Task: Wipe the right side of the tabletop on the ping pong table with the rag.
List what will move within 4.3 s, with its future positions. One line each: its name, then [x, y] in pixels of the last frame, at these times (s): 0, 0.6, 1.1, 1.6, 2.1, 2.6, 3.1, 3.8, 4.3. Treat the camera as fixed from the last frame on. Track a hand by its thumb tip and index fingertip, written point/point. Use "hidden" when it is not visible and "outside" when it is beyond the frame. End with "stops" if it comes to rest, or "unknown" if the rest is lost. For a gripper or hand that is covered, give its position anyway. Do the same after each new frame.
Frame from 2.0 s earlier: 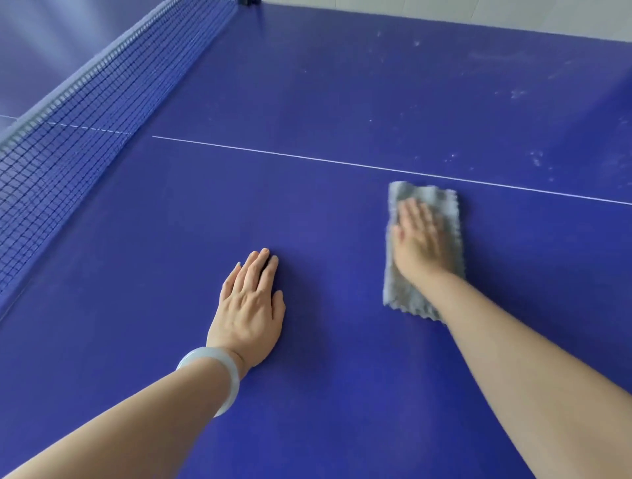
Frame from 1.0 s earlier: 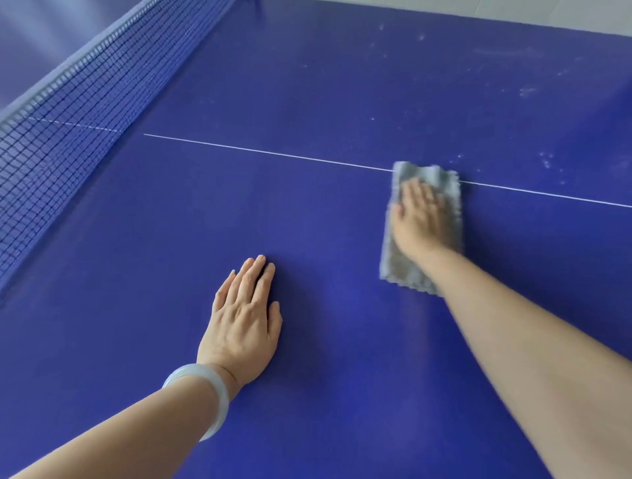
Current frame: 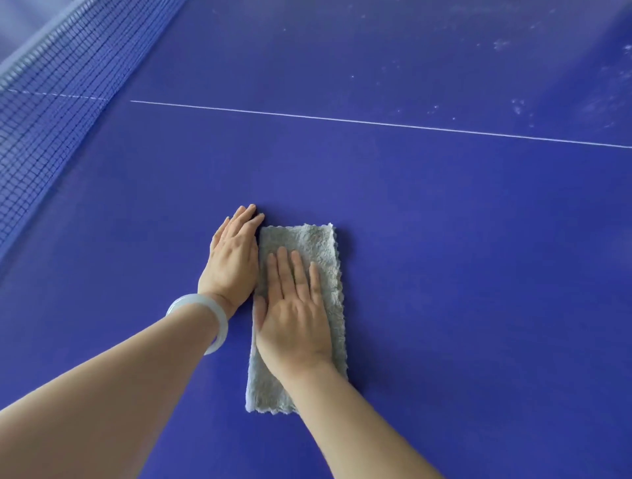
gray cleaning rag: [297, 316] [328, 358] [487, 339] [486, 455] outside outside outside outside outside
left hand: [244, 236]/[258, 214] [237, 341]/[237, 299] [239, 342]/[239, 299] [216, 339]/[237, 304] [150, 413]/[153, 364] [99, 456]/[131, 392] [105, 456]/[127, 394] outside/[423, 440] outside/[424, 439]
right hand: [262, 292]/[277, 255] [297, 329]/[318, 289] [463, 302]/[491, 282] [472, 411]/[498, 381] [311, 443]/[328, 387] outside/[216, 452] outside/[174, 466] outside outside

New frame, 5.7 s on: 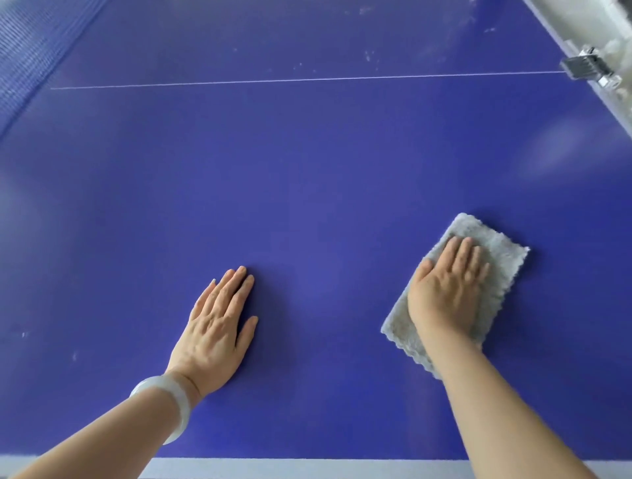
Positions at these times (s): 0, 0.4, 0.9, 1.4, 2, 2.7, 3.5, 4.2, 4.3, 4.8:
gray cleaning rag: [456, 292] [391, 266] [413, 253] [431, 177] [434, 157] [435, 153] [437, 108] [451, 156] [418, 170] [545, 168]
left hand: [254, 314]/[248, 278] [254, 312]/[248, 283] [288, 190]/[276, 165] [286, 191]/[277, 171] [287, 189]/[277, 171] [321, 177]/[311, 167] [357, 148]/[340, 128] [354, 147]/[339, 129] [354, 147]/[339, 129] [364, 164]/[368, 141]
right hand: [433, 261]/[460, 241] [362, 247]/[363, 217] [383, 235]/[389, 210] [411, 155]/[425, 138] [413, 137]/[428, 122] [409, 138]/[414, 116] [415, 87]/[419, 77] [436, 133]/[452, 118] [392, 154]/[393, 135] [522, 145]/[535, 125]

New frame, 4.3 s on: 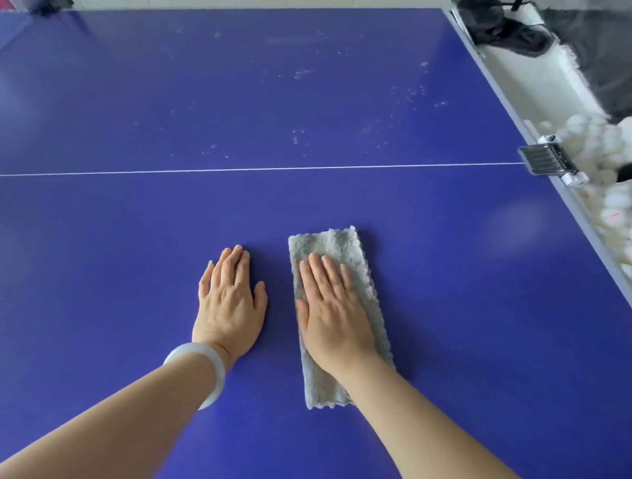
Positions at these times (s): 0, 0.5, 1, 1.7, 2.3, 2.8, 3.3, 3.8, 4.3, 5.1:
gray cleaning rag: [339, 316] [500, 311] [476, 299] [472, 221] [507, 252] [509, 307] [558, 331] [522, 351] outside outside
left hand: [257, 280]/[241, 251] [273, 298]/[280, 266] [392, 265]/[384, 233] [393, 264]/[384, 231] [396, 265]/[384, 232] [395, 264]/[385, 234] [389, 270]/[387, 249] [420, 335]/[409, 297] [422, 337]/[413, 295] [414, 334]/[413, 297]
right hand: [303, 296]/[310, 261] [471, 278]/[486, 248] [447, 286]/[434, 256] [449, 195]/[456, 175] [482, 228]/[483, 204] [478, 282]/[478, 255] [529, 298]/[536, 268] [495, 319]/[496, 285] [619, 384]/outside [458, 446]/[450, 393]

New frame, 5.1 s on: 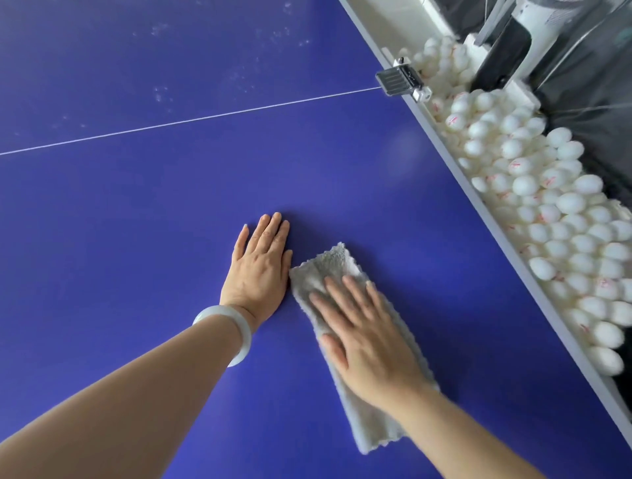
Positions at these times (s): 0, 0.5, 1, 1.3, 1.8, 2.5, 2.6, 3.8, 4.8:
gray cleaning rag: [361, 346] [395, 314] [425, 349] [496, 314] [496, 414] [494, 391] [530, 395] [454, 471] outside
left hand: [283, 249]/[282, 219] [311, 320]/[301, 281] [313, 320]/[302, 282] [315, 320]/[303, 282] [296, 316]/[301, 279] [392, 433]/[359, 376] [393, 431]/[359, 374] outside/[248, 462] outside
right hand: [326, 327]/[320, 290] [363, 293]/[367, 258] [396, 322]/[398, 285] [472, 286]/[468, 256] [463, 378]/[465, 335] [461, 365]/[453, 322] [500, 371]/[482, 333] [417, 451]/[398, 408] outside

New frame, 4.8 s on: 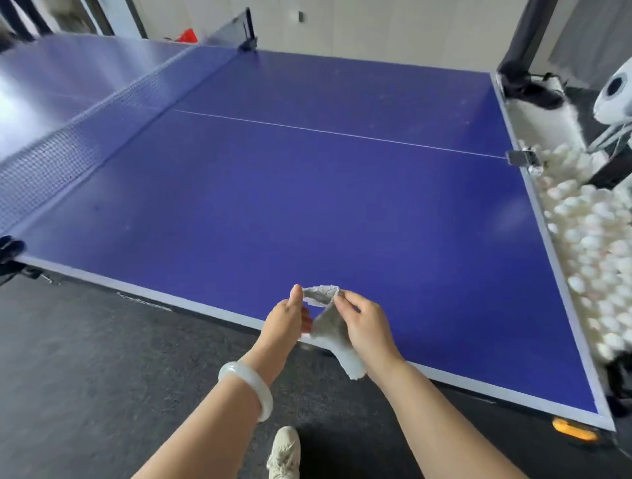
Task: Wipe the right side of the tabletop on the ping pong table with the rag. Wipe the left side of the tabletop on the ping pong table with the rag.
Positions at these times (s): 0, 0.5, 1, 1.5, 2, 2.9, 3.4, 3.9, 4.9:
gray cleaning rag: [333, 328] [77, 374] outside outside outside outside outside outside outside
left hand: [297, 286]/[310, 313] [45, 339]/[44, 350] outside outside outside outside [9, 170]/[24, 168] outside/[23, 179] outside/[13, 180]
right hand: [336, 294]/[324, 297] [25, 378]/[28, 337] outside outside outside outside outside/[7, 216] [14, 206]/[37, 198] outside/[13, 191]

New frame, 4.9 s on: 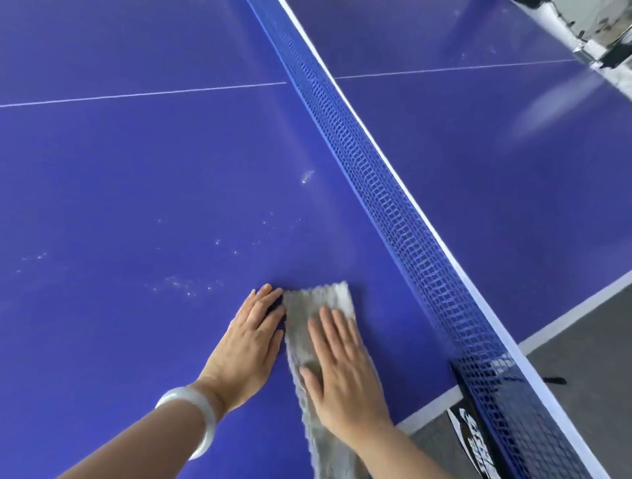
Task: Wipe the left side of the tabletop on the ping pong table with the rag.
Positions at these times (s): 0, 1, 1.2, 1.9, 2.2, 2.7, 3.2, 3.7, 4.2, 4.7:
gray cleaning rag: [332, 380] [280, 352] [343, 283] [340, 242] [316, 188] [312, 192] [330, 199] [332, 209] [315, 207] [302, 157]
left hand: [280, 327]/[281, 306] [185, 288]/[166, 266] [185, 290]/[166, 269] [182, 245]/[166, 229] [186, 239]/[170, 224] [187, 240]/[169, 224] [185, 240]/[170, 225] [181, 240]/[169, 223] [177, 234]/[171, 224] [187, 179]/[171, 159]
right hand: [304, 363]/[315, 319] [252, 341]/[270, 298] [327, 256]/[352, 231] [323, 220]/[346, 194] [303, 162]/[310, 144] [296, 169]/[301, 149] [318, 172]/[322, 153] [321, 183]/[331, 164] [298, 185]/[309, 163] [291, 131]/[303, 114]

